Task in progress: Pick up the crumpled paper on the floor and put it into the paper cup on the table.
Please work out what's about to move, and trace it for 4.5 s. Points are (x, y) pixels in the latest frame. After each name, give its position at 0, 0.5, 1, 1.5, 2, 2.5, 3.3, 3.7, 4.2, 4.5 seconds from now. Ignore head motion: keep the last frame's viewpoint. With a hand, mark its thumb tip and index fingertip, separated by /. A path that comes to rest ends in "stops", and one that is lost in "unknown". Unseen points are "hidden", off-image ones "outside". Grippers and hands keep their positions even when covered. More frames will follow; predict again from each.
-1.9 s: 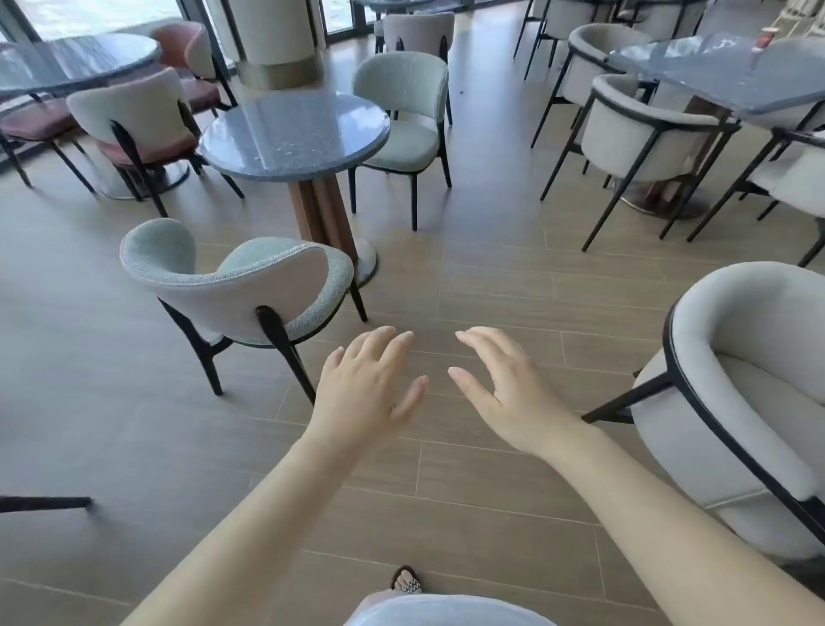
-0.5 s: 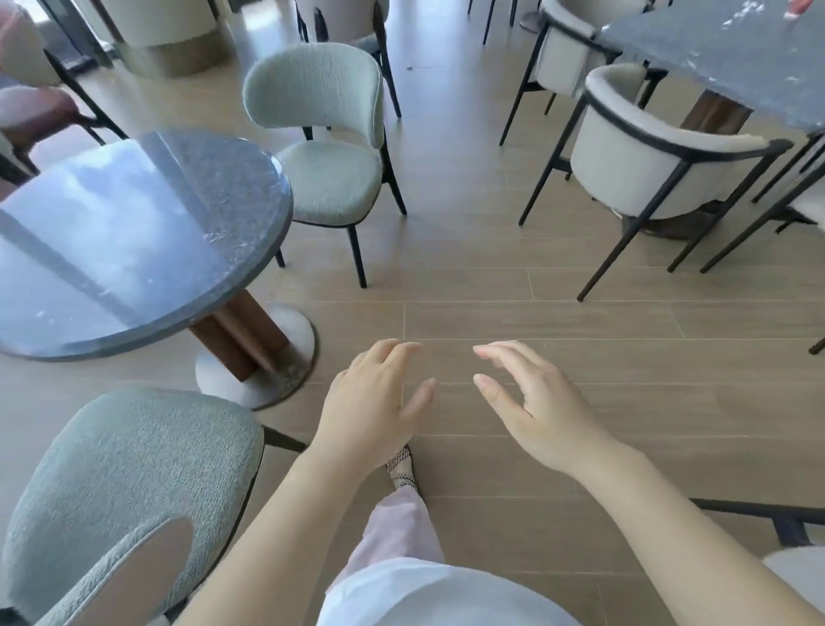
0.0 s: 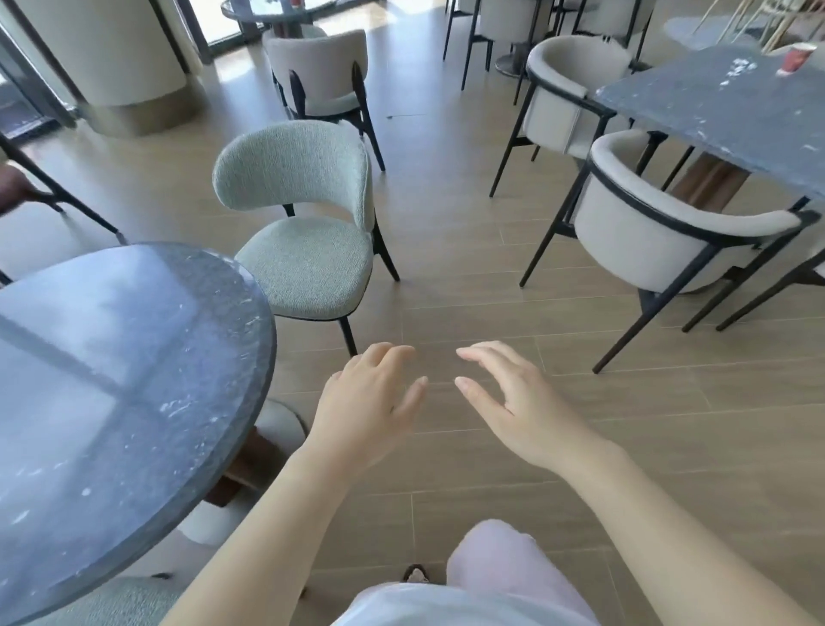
left hand: (424, 378)/(413, 350) (446, 186)/(438, 183) (460, 114)/(454, 113) (437, 46)/(433, 47) (454, 17)/(450, 19) (448, 4)/(443, 8) outside outside outside outside
right hand: (461, 377)/(454, 349) (462, 178)/(458, 173) (472, 106)/(469, 108) (447, 40)/(445, 44) (458, 16)/(457, 21) outside/(453, 5) outside outside outside outside

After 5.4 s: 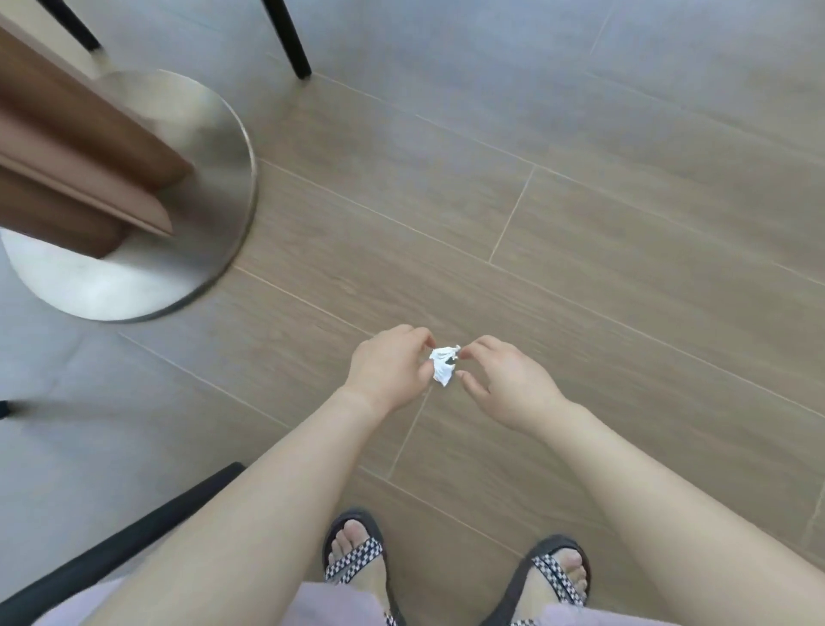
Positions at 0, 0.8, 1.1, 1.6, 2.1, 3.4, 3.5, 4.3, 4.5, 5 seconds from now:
crumpled white paper: (443, 364) (463, 327) hidden hidden hidden hidden hidden hidden hidden hidden
left hand: (431, 358)/(431, 343) (450, 328)/(447, 315) unknown
right hand: (461, 368)/(460, 352) (481, 322)/(482, 318) unknown

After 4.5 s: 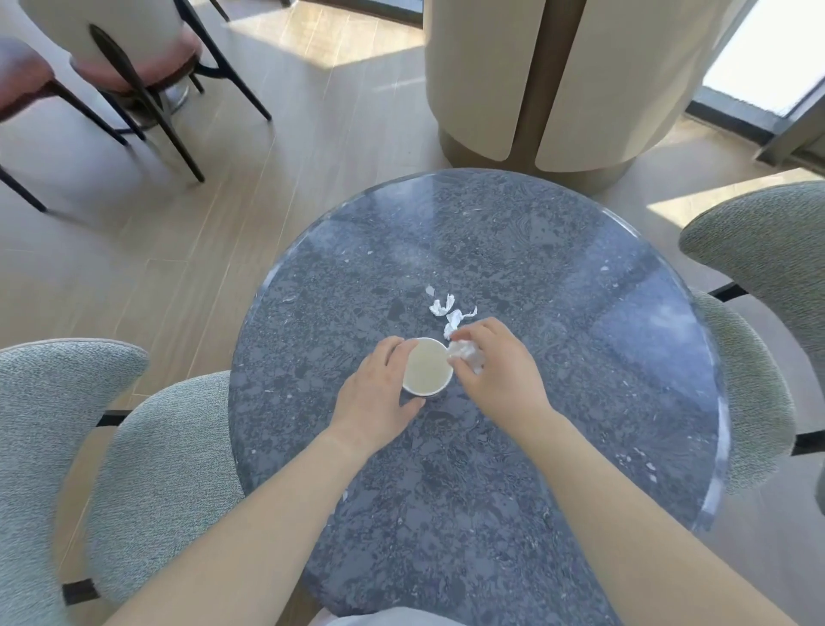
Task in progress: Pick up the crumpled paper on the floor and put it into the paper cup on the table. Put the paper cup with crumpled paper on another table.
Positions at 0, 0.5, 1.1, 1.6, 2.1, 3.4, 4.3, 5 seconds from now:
red paper cup: (425, 368) (428, 363) (411, 329) (412, 328) (409, 358) (425, 357) outside hidden
left hand: (423, 396)/(415, 338) (438, 389)/(418, 330) (423, 350)/(399, 297) (428, 349)/(396, 299) (421, 381)/(395, 327) (413, 364)/(415, 358) outside unknown
right hand: (454, 354)/(453, 336) (451, 353)/(455, 325) (450, 339)/(440, 301) (455, 321)/(450, 312) (419, 353)/(410, 329) (447, 333)/(446, 333) outside unknown

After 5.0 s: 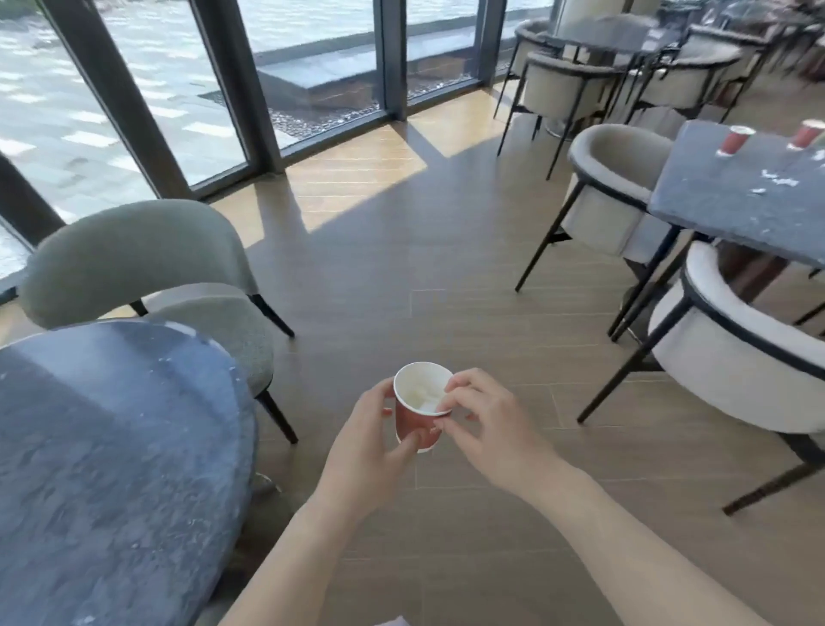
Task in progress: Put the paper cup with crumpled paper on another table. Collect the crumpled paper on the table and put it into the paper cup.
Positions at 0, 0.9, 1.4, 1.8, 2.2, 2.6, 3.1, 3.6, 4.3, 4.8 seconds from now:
red paper cup: (421, 405) outside outside outside (794, 229) (722, 175) (669, 135) (659, 119) (726, 126) (741, 144)
left hand: (432, 431)/(416, 379) outside outside outside (783, 241)/(796, 211) (714, 180)/(719, 168) (664, 136)/(667, 132) (654, 120)/(655, 118) (718, 127)/(722, 125) (730, 144)/(733, 144)
right hand: (438, 421)/(437, 414) outside outside outside (809, 239)/(805, 235) (733, 177)/(730, 175) (678, 138)/(676, 136) (667, 123)/(665, 119) (742, 130)/(742, 125) (755, 172)/(754, 170)

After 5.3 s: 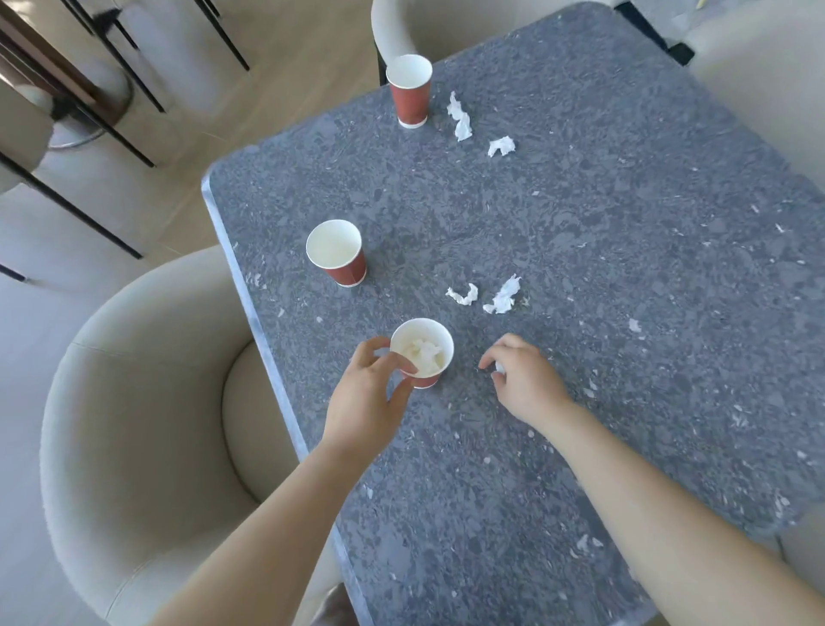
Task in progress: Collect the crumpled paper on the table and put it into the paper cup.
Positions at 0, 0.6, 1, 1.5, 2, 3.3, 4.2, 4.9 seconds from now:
red paper cup: (421, 352) (423, 335) (424, 338) (418, 363) (405, 368) (360, 438) outside (185, 363)
twisted white paper scraps: (489, 296) (474, 298) (468, 322) (474, 327) (453, 351) (378, 419) (106, 588) (214, 342)
left hand: (410, 379)/(410, 370) (412, 364)/(415, 356) (415, 365)/(414, 358) (406, 389)/(407, 380) (394, 392)/(398, 383) (352, 464)/(352, 451) outside (162, 404)/(170, 352)
right hand: (498, 371)/(482, 367) (481, 313)/(475, 280) (478, 323)/(470, 312) (457, 325)/(455, 313) (454, 331)/(441, 321) (380, 430)/(371, 415) outside (208, 386)/(196, 382)

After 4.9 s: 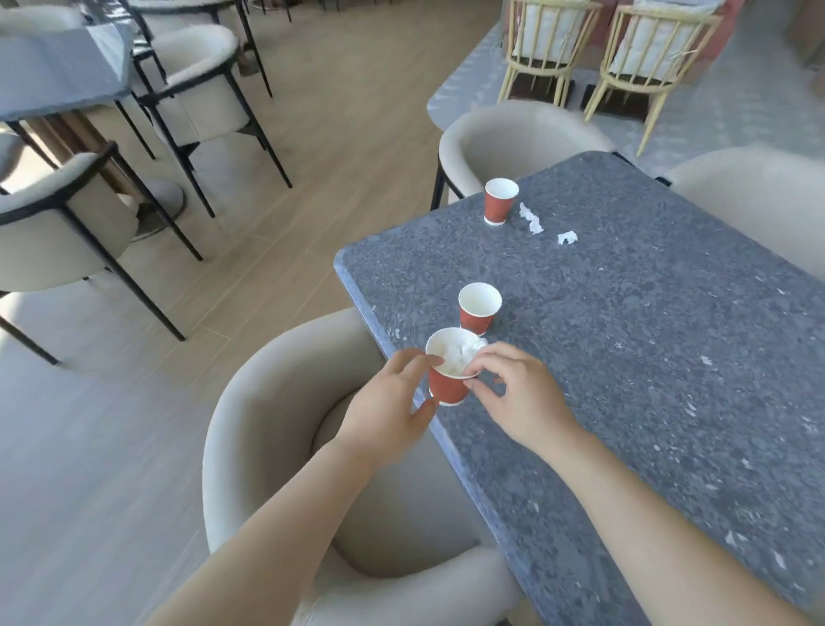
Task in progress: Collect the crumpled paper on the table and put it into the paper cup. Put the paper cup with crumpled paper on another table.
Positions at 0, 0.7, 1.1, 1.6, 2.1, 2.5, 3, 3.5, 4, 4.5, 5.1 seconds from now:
red paper cup: (452, 365) (480, 296) (468, 309) (360, 361) (26, 533) outside outside outside (132, 181) (238, 147) (406, 147)
twisted white paper scraps: (470, 350) (490, 292) (479, 299) (372, 342) (41, 498) outside hidden hidden hidden hidden hidden
red paper cup: (478, 308) (478, 308) (466, 333) (368, 391) (67, 556) outside outside (2, 306) (140, 210) (237, 173) (395, 167)
left hand: (434, 398)/(440, 357) (466, 327)/(470, 301) (457, 335)/(460, 303) (352, 380)/(351, 378) (15, 568)/(11, 557) outside outside outside (119, 191)/(121, 183) (226, 155)/(230, 149) (394, 152)/(398, 149)
right hand: (468, 383)/(463, 378) (489, 320)/(488, 315) (478, 330)/(474, 323) (377, 382)/(368, 372) (54, 559)/(35, 537) outside outside (14, 296)/(11, 290) (139, 194)/(137, 189) (236, 158)/(236, 152) (402, 159)/(404, 153)

